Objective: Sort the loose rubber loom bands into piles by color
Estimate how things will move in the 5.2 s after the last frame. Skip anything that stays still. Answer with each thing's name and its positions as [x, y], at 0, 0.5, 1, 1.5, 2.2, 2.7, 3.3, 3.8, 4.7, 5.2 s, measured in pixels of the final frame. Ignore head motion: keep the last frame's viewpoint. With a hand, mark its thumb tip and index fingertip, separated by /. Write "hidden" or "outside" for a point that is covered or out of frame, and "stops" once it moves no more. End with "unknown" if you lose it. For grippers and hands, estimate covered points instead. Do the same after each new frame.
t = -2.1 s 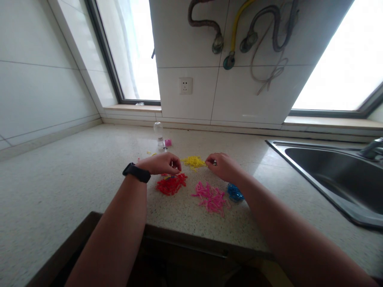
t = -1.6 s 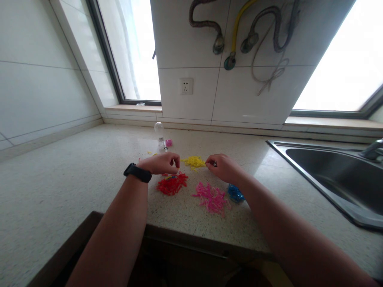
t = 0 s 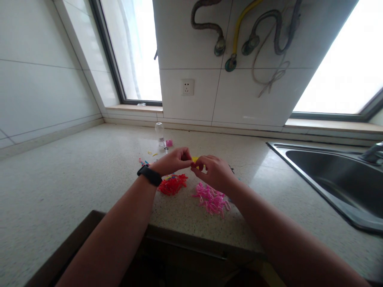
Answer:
pale pink loom band: [192, 163] [192, 163] [187, 153] [197, 160] [216, 144] [217, 144] [212, 148] [212, 151] hidden hidden
left hand: [193, 165]/[189, 162] [191, 161]/[187, 159] [187, 153]/[183, 153] [197, 161]/[195, 161] [200, 162]/[199, 162] [210, 183]/[207, 184] [211, 187]/[209, 189] [193, 156]/[191, 157] [180, 149]/[180, 151] [172, 158]/[169, 161]
right hand: [193, 169]/[197, 169] [199, 163]/[200, 167] [186, 175]/[188, 173] [199, 162]/[198, 163] [219, 146]/[215, 147] [220, 146]/[218, 149] [215, 151]/[213, 152] [215, 153]/[212, 154] [208, 175]/[207, 170] [209, 181]/[205, 178]

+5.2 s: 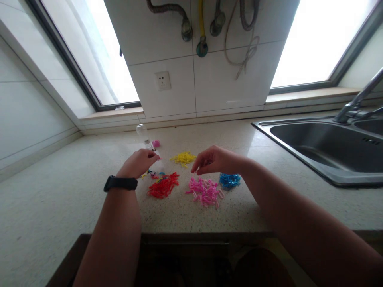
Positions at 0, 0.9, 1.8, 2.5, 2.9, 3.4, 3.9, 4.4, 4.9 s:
pink loom band: hidden hidden hidden hidden [157, 173] [162, 167] [188, 169] [191, 164] [190, 159]
left hand: [159, 159]/[158, 163] [156, 176]/[153, 175] [154, 177]/[154, 178] [153, 173]/[151, 172] [156, 173]/[154, 173] [161, 168]/[161, 169] [187, 174]/[187, 173] [194, 167]/[191, 166] [193, 161]/[190, 157]
right hand: [197, 175]/[193, 173] [198, 174]/[195, 175] [198, 174]/[195, 176] [198, 174]/[196, 176] [198, 175]/[197, 177] [198, 175]/[196, 177] [192, 173]/[193, 174] [192, 167]/[196, 170] [192, 162]/[194, 161]

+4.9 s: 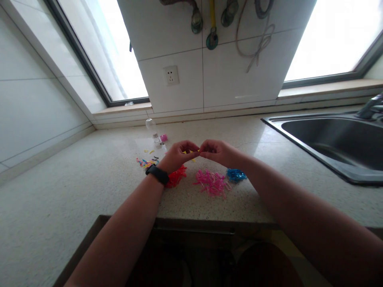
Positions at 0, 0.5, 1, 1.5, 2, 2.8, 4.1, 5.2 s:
pink loom band: [199, 151] [196, 145] [206, 137] [201, 144] hidden hidden hidden hidden
left hand: [201, 154]/[199, 151] [197, 147]/[193, 144] [189, 138]/[189, 140] [169, 130]/[173, 135] [154, 153]/[157, 155] [151, 179]/[151, 171] [158, 159]/[160, 153] [165, 149]/[163, 150]
right hand: [200, 154]/[202, 154] [196, 147]/[195, 148] [208, 138]/[207, 139] [207, 146]/[200, 146] [210, 144]/[205, 142] [196, 159]/[189, 154] [247, 180]/[244, 163] [254, 178]/[251, 167]

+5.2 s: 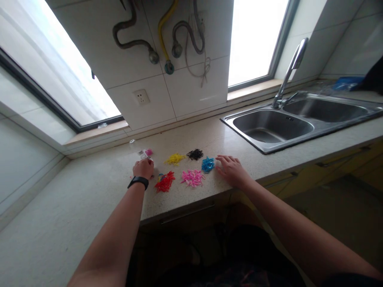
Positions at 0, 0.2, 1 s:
small whitish loom band: hidden [163, 165] [198, 209]
left hand: [153, 162]/[152, 164] [164, 166]/[163, 167] [196, 209]/[195, 206]
right hand: [217, 167]/[215, 160] [220, 167]/[216, 161] [201, 209]/[200, 208]

